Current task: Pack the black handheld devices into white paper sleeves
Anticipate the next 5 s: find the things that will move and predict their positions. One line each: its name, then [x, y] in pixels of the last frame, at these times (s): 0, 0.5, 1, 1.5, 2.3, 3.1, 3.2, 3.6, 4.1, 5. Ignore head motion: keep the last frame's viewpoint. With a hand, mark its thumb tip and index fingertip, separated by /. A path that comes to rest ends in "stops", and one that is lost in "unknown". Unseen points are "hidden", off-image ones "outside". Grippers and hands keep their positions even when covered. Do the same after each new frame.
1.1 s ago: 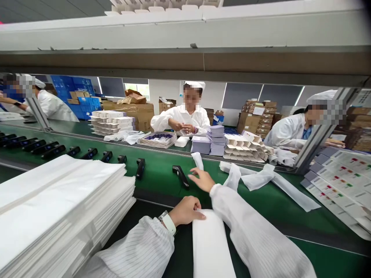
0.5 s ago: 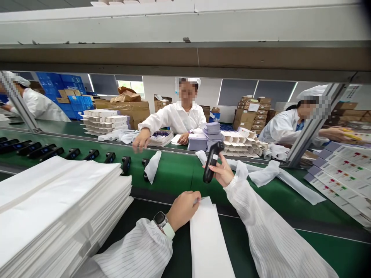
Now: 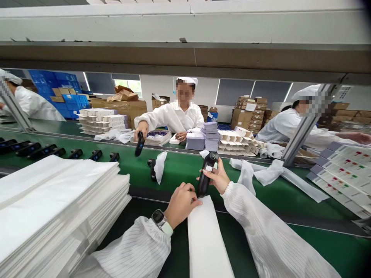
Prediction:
black handheld device: [206, 175] [201, 200] hidden hidden hidden hidden hidden hidden hidden hidden
black handheld device: [152, 169] [152, 169] [152, 169] [172, 167] [208, 167] [213, 217] hidden hidden hidden hidden
black handheld device: [114, 158] [114, 158] [114, 158] [114, 158] [114, 158] [114, 158] [114, 158] [114, 158] [114, 158] [215, 169]
white paper sleeve: [208, 237] [208, 227] [221, 184] [268, 191] stops
white paper sleeve: hidden hidden [205, 239] [205, 239] [207, 241] [208, 230] [209, 232] [212, 183] [222, 178] [222, 178]
left hand: [202, 202]/[197, 206] [201, 191]/[198, 195] [197, 192]/[195, 193] [201, 209]/[199, 207] [202, 201]/[201, 205] [200, 186]/[196, 193] [199, 183]/[197, 190] [198, 199]/[195, 200] [200, 208]/[196, 209] [196, 202]/[195, 205]
right hand: [203, 171]/[211, 157] [199, 177]/[199, 179] [222, 154]/[220, 164] [174, 177]/[175, 173] [205, 168]/[209, 151] [201, 179]/[197, 186] [200, 192]/[197, 198] [221, 154]/[217, 159] [173, 178]/[174, 171] [213, 170]/[217, 154]

